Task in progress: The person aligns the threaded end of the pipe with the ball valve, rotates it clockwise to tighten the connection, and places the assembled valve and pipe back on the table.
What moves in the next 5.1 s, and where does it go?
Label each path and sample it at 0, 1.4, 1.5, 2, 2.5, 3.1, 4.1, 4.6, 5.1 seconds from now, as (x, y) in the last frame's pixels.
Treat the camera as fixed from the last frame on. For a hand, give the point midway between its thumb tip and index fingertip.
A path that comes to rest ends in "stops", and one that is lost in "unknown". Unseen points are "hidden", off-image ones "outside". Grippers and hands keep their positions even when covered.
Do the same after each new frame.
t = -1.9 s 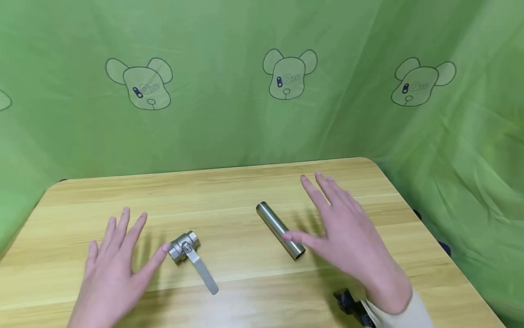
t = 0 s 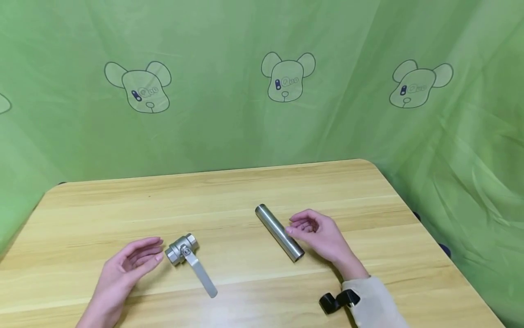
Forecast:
metal ball valve with lever handle: (183, 249) (183, 249) (183, 249) (182, 247) (180, 244) (179, 241) (180, 237) (187, 239) (197, 241)
threaded steel pipe: (279, 232) (279, 232) (279, 232) (279, 231) (278, 229) (276, 229) (273, 218) (264, 221) (249, 229)
left hand: (175, 245) (197, 249) (199, 249) (200, 247) (196, 244) (193, 241) (192, 238) (200, 241) (211, 242)
right hand: (302, 224) (296, 246) (296, 247) (298, 248) (299, 247) (298, 246) (304, 219) (294, 221) (283, 227)

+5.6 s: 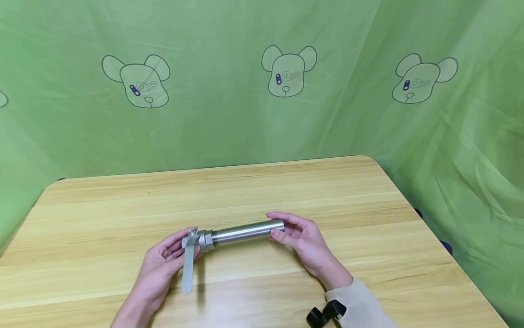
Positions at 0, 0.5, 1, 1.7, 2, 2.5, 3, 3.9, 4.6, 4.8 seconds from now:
right hand: (282, 225) (281, 228) (280, 229) (278, 228) (278, 227) (277, 228) (276, 223) (280, 218) (277, 216) (276, 222)

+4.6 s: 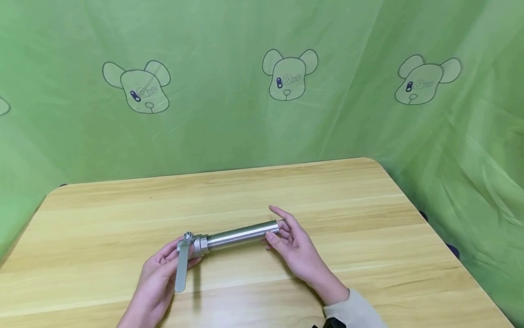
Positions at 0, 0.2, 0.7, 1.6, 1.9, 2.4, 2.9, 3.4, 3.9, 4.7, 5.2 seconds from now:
right hand: (280, 220) (279, 227) (280, 224) (281, 226) (280, 227) stops

